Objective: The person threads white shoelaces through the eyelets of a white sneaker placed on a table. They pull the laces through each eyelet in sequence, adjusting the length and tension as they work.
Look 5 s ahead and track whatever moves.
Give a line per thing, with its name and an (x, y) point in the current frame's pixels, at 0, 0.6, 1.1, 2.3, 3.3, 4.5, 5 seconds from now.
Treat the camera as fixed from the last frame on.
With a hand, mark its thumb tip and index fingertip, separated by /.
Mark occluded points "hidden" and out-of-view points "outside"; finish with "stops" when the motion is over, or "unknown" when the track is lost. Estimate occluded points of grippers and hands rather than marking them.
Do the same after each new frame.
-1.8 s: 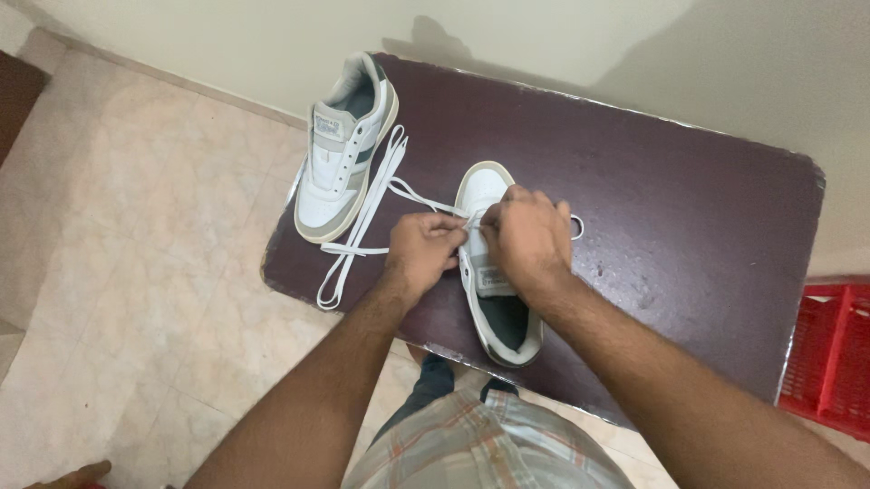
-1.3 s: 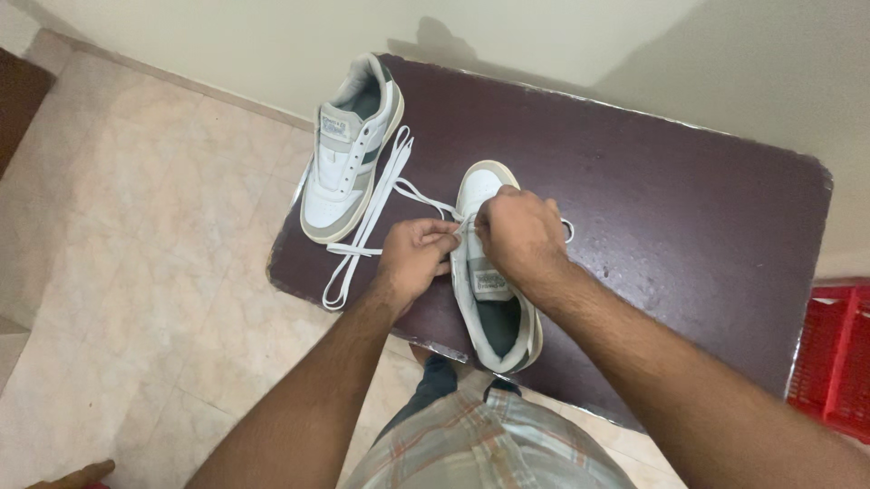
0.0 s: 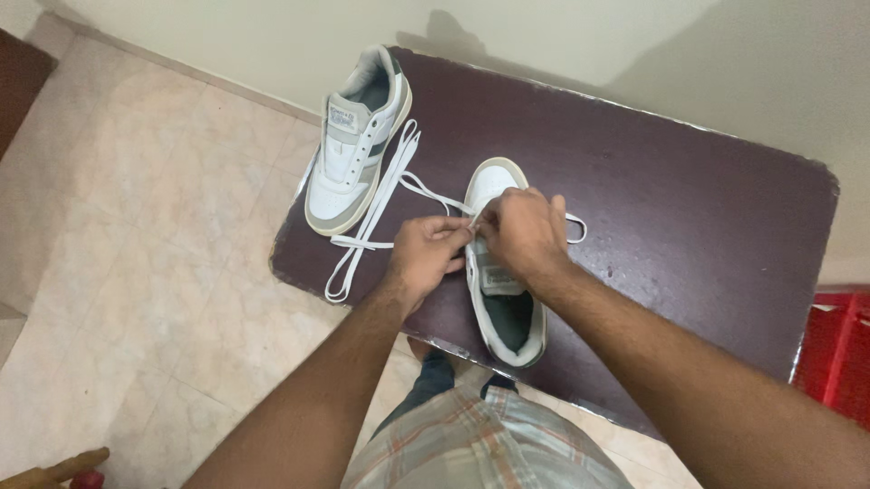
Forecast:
white sneaker: (500, 264) (504, 265) (502, 264) (503, 270) (499, 253) (487, 247) (494, 248)
white shoelace: (453, 205) (459, 208) (468, 214) (432, 245) (468, 247) (460, 246) (448, 254)
left hand: (470, 229)/(475, 226) (473, 227)/(470, 228) (473, 223)/(466, 226) (322, 290)/(335, 286) (416, 292)/(428, 312) (438, 305)/(448, 324) (449, 261)/(452, 274)
right hand: (482, 230)/(485, 228) (488, 231)/(488, 227) (487, 232)/(489, 228) (488, 232)/(492, 227) (454, 277)/(443, 295) (449, 277)/(447, 287) (449, 285)/(451, 289)

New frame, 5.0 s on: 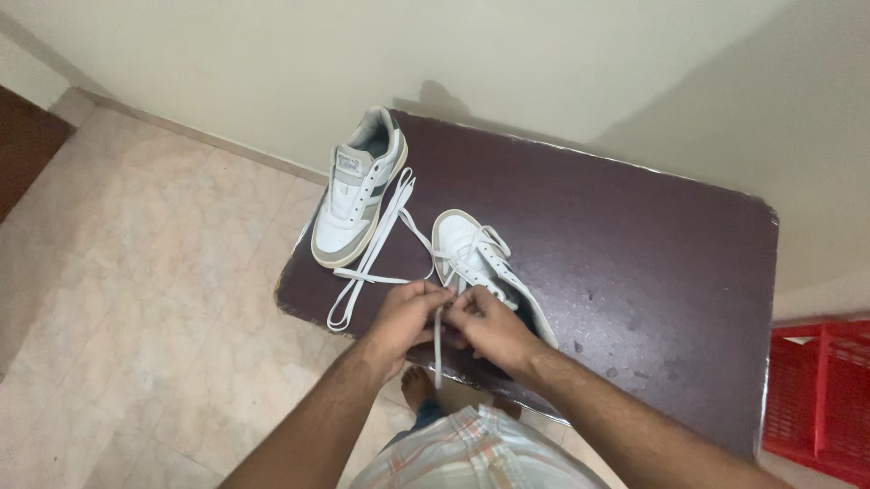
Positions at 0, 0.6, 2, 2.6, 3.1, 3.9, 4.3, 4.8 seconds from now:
white sneaker: (489, 278) (485, 279) (485, 277) (483, 279) (482, 280) (487, 307) (492, 312) (492, 312)
white shoelace: (447, 283) (450, 294) (446, 289) (445, 291) (435, 307) (434, 273) (444, 288) (444, 286)
left hand: (448, 288)/(451, 301) (434, 355)/(436, 366) (431, 323)/(443, 341) (404, 305)/(424, 308) (462, 273)/(436, 268) (446, 294)/(439, 295) (444, 288)/(442, 290) (452, 292)/(447, 294)
right hand: (448, 311)/(450, 316) (459, 299)/(446, 314) (446, 294)/(443, 314) (446, 306)/(445, 317) (452, 319)/(460, 325) (458, 277)/(449, 265) (465, 286)/(462, 280) (471, 285)/(469, 282)

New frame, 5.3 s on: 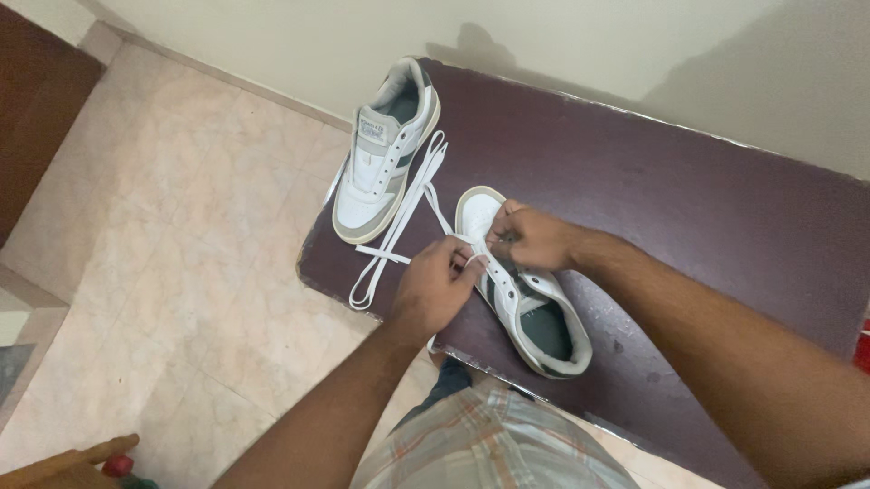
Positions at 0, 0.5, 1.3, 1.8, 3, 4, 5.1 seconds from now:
white shoelace: (470, 255) (465, 267) (459, 256) (470, 232) (454, 218) (434, 227) (355, 225)
left hand: (480, 264)/(469, 257) (475, 256)/(482, 257) (453, 243)/(450, 255) (477, 198)/(481, 200) (457, 183)/(449, 195) (354, 183)/(373, 175) (107, 122)/(131, 115)
right hand: (494, 250)/(495, 249) (492, 248)/(493, 244) (512, 291)/(534, 242) (507, 287)/(534, 239) (438, 235)/(441, 199) (472, 247)/(465, 258) (485, 277)/(484, 282)

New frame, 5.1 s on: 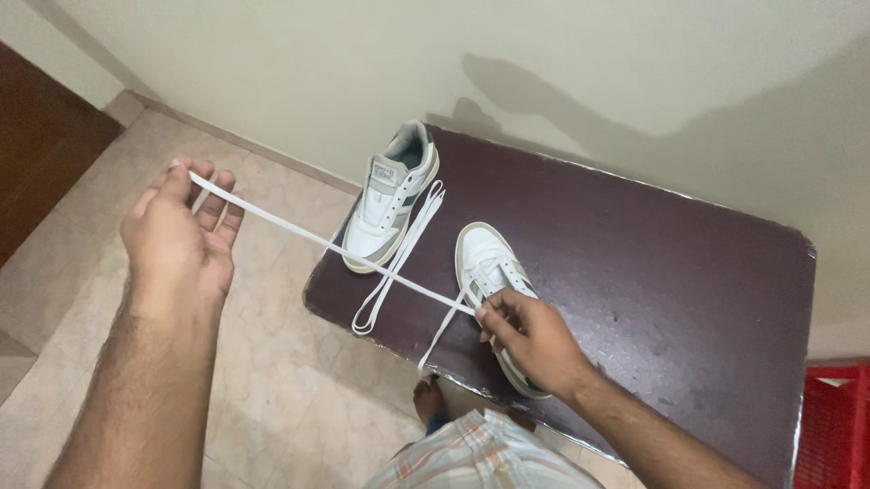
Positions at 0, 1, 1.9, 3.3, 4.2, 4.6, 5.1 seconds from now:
white sneaker: (503, 299) (511, 308) (518, 309) (507, 310) (507, 320) stops
white shoelace: (367, 264) (425, 271) (434, 272) (434, 267) (436, 264) stops
left hand: (172, 167)/(190, 163) (502, 272)/(498, 272) (504, 277)/(494, 280) (498, 277)/(497, 274) (501, 294)/(506, 285) (500, 285)/(490, 271) (504, 288)/(496, 267)
right hand: (480, 317)/(479, 323) (515, 291)/(516, 271) (528, 285)/(523, 274) (513, 281)/(510, 268) (524, 290)/(518, 286) stops

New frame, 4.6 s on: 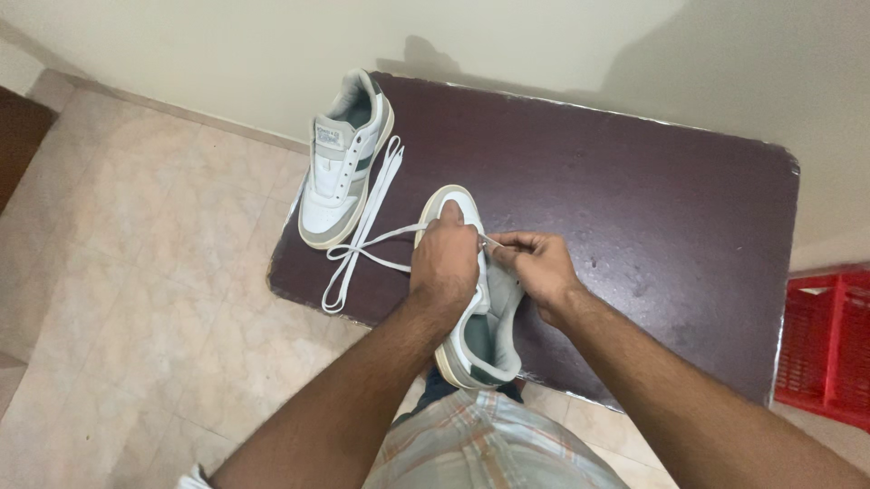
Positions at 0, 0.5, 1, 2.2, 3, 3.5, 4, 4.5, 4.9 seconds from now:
white sneaker: (478, 291) (477, 293) (475, 291) (474, 292) (476, 291) (474, 290) (472, 290) (468, 293) (449, 290)
left hand: (470, 249)/(458, 235) (475, 251)/(464, 229) (474, 244)/(471, 243) (467, 248)/(474, 245) (474, 253)/(472, 245) (468, 246)/(472, 243) (473, 252)/(480, 247) (469, 247)/(474, 246) (452, 256)/(443, 227)
right hand: (496, 252)/(489, 245) (494, 253)/(487, 245) (496, 255)/(487, 248) (494, 255)/(484, 246) (495, 255)/(485, 246) (498, 254)/(490, 246) (501, 254)/(493, 247) (493, 253)/(487, 248) (467, 247)/(468, 242)

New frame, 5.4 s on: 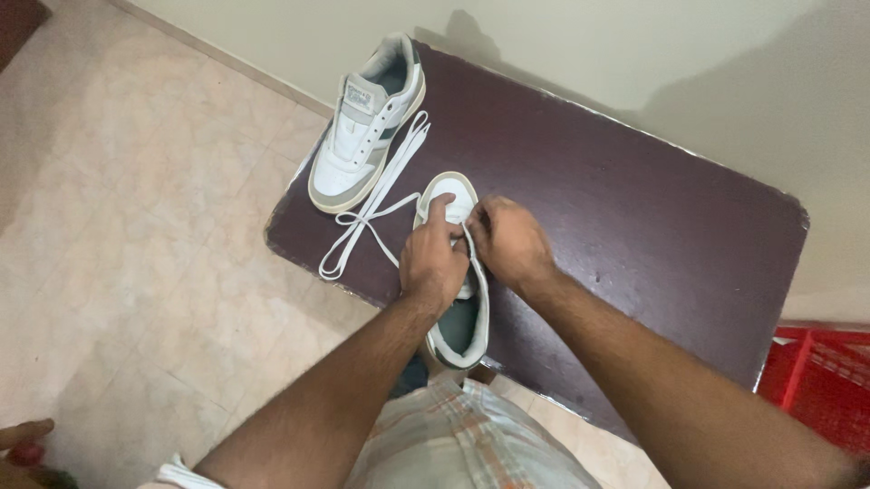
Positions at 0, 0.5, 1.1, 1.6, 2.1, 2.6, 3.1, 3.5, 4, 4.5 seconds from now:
white sneaker: (455, 273) (454, 271) (454, 273) (462, 266) (470, 265) stops
white shoelace: (397, 205) (392, 204) (391, 204) (468, 225) (507, 220) (534, 229) (489, 223) (479, 222) (507, 225) (571, 235)
left hand: (461, 245)/(449, 197) (458, 249)/(443, 203) (455, 236)/(449, 205) (431, 244)/(426, 233) (472, 255)/(423, 222) (475, 262)/(452, 272) (481, 265)/(456, 266) (467, 283)/(434, 261) (443, 282)/(430, 277) (448, 288)/(433, 281)
right hand: (470, 223)/(478, 222) (486, 201)/(486, 204) (478, 204)/(476, 214) (549, 185)/(541, 193) (584, 206)/(574, 214) (671, 263)/(660, 266) (518, 224)/(523, 220) (508, 222)/(512, 234) (552, 240)/(555, 240) (712, 284)/(710, 271)

